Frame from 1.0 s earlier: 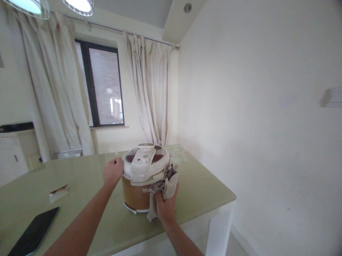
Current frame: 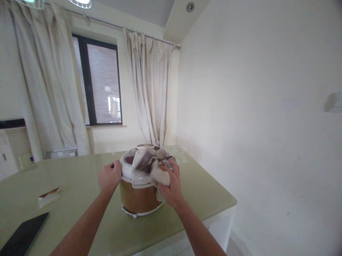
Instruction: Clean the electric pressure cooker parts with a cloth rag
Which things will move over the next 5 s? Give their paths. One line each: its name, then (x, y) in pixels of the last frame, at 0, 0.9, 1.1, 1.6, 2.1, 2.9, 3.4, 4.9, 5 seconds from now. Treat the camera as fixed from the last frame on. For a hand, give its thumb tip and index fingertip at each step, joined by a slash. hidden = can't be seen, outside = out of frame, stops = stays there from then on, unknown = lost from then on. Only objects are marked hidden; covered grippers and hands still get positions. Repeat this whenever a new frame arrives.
gray and white patterned cloth rag: (154, 166) (161, 149) (150, 164) (145, 164) (140, 166) (164, 174) (165, 194) (146, 159) (146, 159)
left hand: (116, 161)/(120, 168) (115, 161)/(119, 168) (115, 162)/(119, 168) (116, 162)/(120, 168) (117, 163)/(120, 168) (116, 163)/(120, 168) (116, 163)/(121, 168) (158, 154)/(157, 148) (158, 153)/(157, 147)
right hand: (158, 178)/(158, 169) (157, 149)/(159, 149) (153, 166)/(154, 160) (154, 158)/(145, 150) (139, 156)/(130, 157) (166, 179)/(163, 168) (164, 192)/(170, 186) unknown

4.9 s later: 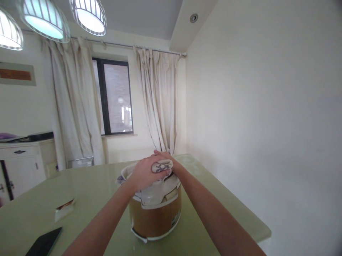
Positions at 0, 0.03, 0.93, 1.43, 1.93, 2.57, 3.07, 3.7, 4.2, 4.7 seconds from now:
gray and white patterned cloth rag: (155, 174) (155, 174) (156, 177) (148, 199) (134, 168) hidden hidden (168, 224) (124, 224) hidden
left hand: (168, 169)/(167, 162) (168, 169)/(167, 160) (164, 171)/(164, 163) (167, 209)/(167, 197) (141, 157)/(140, 156) unknown

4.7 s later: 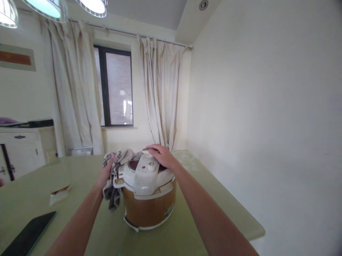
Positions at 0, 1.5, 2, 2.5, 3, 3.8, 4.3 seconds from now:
gray and white patterned cloth rag: hidden (135, 166) (128, 165) (132, 165) (126, 165) (135, 163) (125, 167)

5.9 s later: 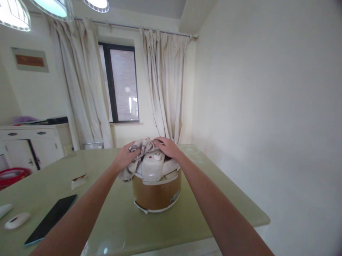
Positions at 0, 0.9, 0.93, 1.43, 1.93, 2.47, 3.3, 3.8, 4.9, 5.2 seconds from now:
gray and white patterned cloth rag: (138, 155) (146, 157) (142, 151) (137, 149) (137, 164) (141, 162) (131, 152) (126, 189) (172, 192) (160, 201)
left hand: (141, 149)/(142, 148) (144, 149)/(143, 140) (140, 141)/(137, 133) (145, 147)/(142, 147) (146, 158)/(144, 147) (149, 158)/(154, 153) (138, 146)/(136, 145) (129, 172)/(127, 175) (192, 195)/(194, 191) (159, 205)/(167, 204)
right hand: (153, 142)/(152, 141) (155, 142)/(153, 142) (155, 142)/(153, 141) (154, 142)/(152, 142) (154, 141)/(153, 142) (159, 134)/(154, 140) (156, 137)/(152, 142) (154, 139)/(151, 142) stops

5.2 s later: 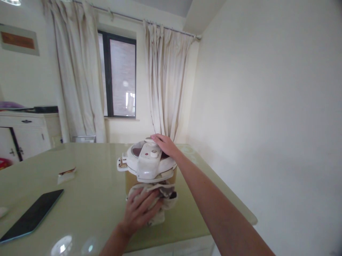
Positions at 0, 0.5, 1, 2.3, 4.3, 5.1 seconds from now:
gray and white patterned cloth rag: (153, 199) (142, 199) (159, 196) (151, 199) (119, 194) (163, 201)
left hand: (153, 203)/(161, 202) (141, 199)/(142, 189) (169, 198)/(176, 187) (153, 203)/(159, 194) (122, 173)/(122, 177) (176, 202)/(179, 197)

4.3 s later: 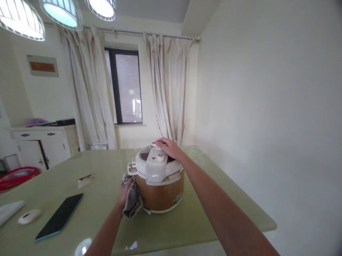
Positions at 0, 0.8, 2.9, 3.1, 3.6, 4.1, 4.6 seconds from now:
gray and white patterned cloth rag: (131, 197) (173, 204) hidden hidden (139, 161) (143, 151) (143, 174)
left hand: (132, 177)/(133, 181) (185, 205)/(188, 200) unknown
right hand: (156, 143)/(155, 142) (156, 143)/(155, 142) (158, 145)/(156, 144) (159, 145)/(156, 145) (165, 137)/(159, 144) (165, 137)/(158, 144) (169, 133)/(161, 142)

